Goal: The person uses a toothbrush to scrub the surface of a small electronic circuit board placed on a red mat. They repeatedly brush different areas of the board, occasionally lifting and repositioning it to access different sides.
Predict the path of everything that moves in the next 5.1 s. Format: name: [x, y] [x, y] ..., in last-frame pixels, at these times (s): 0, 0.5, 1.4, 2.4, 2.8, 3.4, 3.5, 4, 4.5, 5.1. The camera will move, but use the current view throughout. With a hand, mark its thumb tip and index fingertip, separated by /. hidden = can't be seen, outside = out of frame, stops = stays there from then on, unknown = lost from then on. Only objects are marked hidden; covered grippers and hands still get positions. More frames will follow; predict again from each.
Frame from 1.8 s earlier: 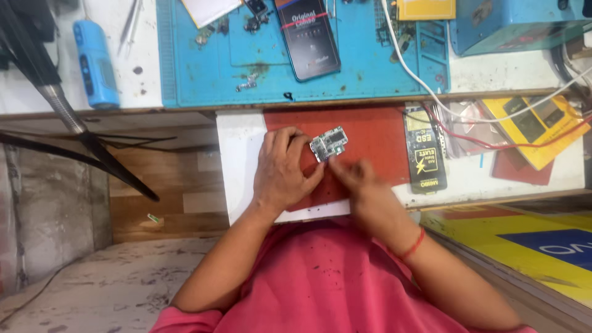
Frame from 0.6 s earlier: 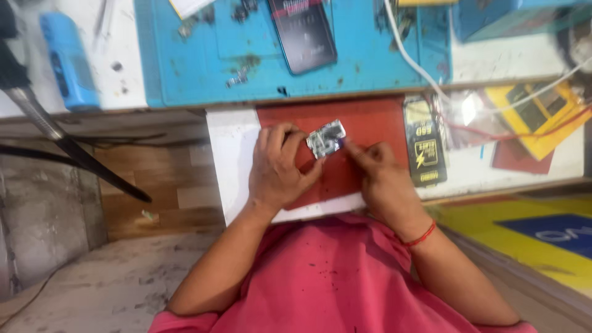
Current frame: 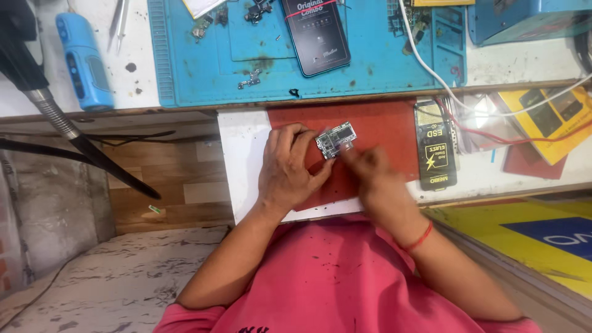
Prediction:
purple toothbrush: [345, 153] [347, 153] [356, 147] [346, 157] [357, 137] [351, 161] [336, 137] [357, 142] [364, 133] [346, 156]
right hand: [370, 174]/[344, 146] [373, 174]/[348, 148] [376, 175]/[355, 145] [379, 186]/[351, 150] [378, 173]/[358, 140] [369, 190]/[349, 149] [364, 174]/[344, 137] [373, 175]/[358, 138] [381, 169]/[365, 133] [371, 175]/[348, 144]

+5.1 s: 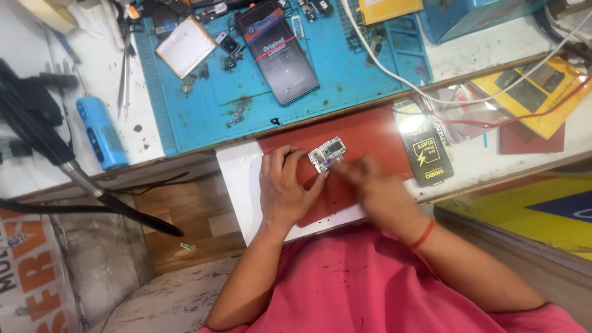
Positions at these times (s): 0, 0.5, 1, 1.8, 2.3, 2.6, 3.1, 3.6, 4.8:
purple toothbrush: [335, 166] [341, 159] [336, 155] [337, 160] [341, 155] [333, 166] [338, 163] [331, 173] [310, 178]
left hand: [323, 171]/[304, 149] [320, 171]/[303, 148] [318, 175]/[298, 149] [317, 179]/[299, 146] [317, 177]/[299, 154] [317, 177]/[299, 152] [318, 175]/[302, 152] [318, 176]/[299, 148] [317, 177]/[324, 172]
right hand: [362, 181]/[334, 155] [361, 173]/[338, 151] [364, 172]/[340, 153] [362, 182]/[336, 160] [365, 178]/[341, 155] [361, 182]/[332, 161] [367, 183]/[340, 160] [363, 188]/[330, 165] [329, 202]/[322, 178]

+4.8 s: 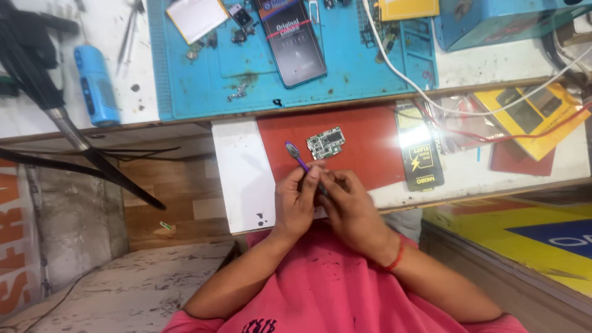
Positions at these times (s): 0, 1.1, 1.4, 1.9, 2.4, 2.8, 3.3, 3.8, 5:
purple toothbrush: [307, 170] [319, 167] [311, 161] [321, 154] [324, 174] [298, 154] [297, 158] [303, 160] [303, 161]
small green circuit board: [326, 142] [324, 151] [325, 153] [325, 154] [321, 157] [321, 151] [324, 154] [323, 152] [320, 148]
left hand: [315, 170]/[322, 166] [301, 184]/[316, 160] [297, 181]/[310, 158] [303, 183]/[316, 156] [308, 188]/[319, 159] [289, 185]/[296, 156] [283, 181]/[293, 160] [285, 183]/[300, 157] [283, 182]/[304, 158]
right hand: [324, 197]/[320, 172] [336, 164]/[346, 133] [343, 165]/[341, 138] [346, 163]/[343, 132] [345, 163]/[345, 119] [345, 164]/[341, 140] [345, 160]/[340, 141] [336, 167]/[329, 138] [337, 160]/[332, 135]

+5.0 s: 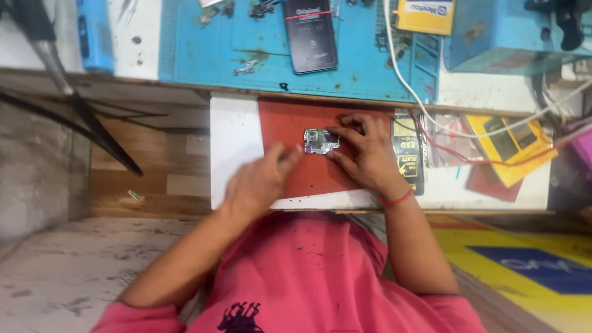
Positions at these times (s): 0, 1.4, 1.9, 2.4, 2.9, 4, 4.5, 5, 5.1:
purple toothbrush: [302, 151] [304, 148] [301, 144] [307, 145] [314, 152] [308, 158] [302, 151] [308, 148] [302, 141]
left hand: [278, 169]/[302, 148] [287, 167]/[304, 148] [281, 167]/[299, 145] [289, 166]/[304, 145] [290, 173]/[309, 152] [286, 180]/[305, 156] [288, 168]/[301, 146] [290, 164]/[305, 145] [285, 163]/[300, 141]

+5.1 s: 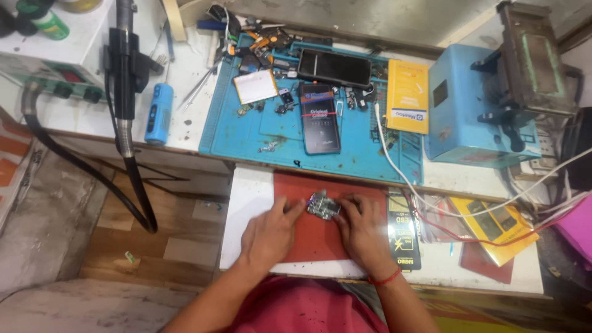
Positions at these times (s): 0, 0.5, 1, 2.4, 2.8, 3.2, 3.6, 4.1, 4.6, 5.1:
purple toothbrush: [304, 203] [317, 216] [319, 216] [305, 210] [299, 211] [295, 210] [313, 228] [306, 224] [303, 223] [297, 211]
left hand: [288, 223]/[303, 203] [298, 232]/[314, 212] [298, 229]/[316, 212] [290, 232]/[299, 205] [282, 237]/[294, 208] [288, 231]/[292, 212] [290, 249]/[306, 223] [284, 245]/[302, 221] [282, 247]/[299, 221] [281, 234]/[293, 211]

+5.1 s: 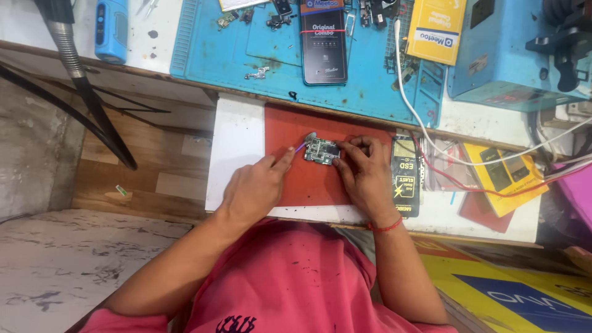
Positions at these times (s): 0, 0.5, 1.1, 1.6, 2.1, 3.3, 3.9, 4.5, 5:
purple toothbrush: [295, 151] [298, 157] [308, 172] [305, 176] [306, 173] [350, 181] [344, 178] [358, 168] hidden
left hand: [276, 175]/[290, 151] [277, 181]/[294, 158] [282, 187]/[304, 161] [281, 190]/[301, 167] [300, 190]/[302, 167] [315, 167]/[302, 135] [311, 169]/[298, 138] [311, 173]/[294, 145] [313, 170]/[297, 140]
right hand: [336, 162]/[339, 144] [335, 163]/[338, 145] [336, 163]/[338, 144] [336, 163]/[339, 144] [343, 165]/[348, 147] [353, 185]/[351, 170] [348, 187]/[344, 173] [362, 180]/[360, 160] [462, 193]/[461, 169]

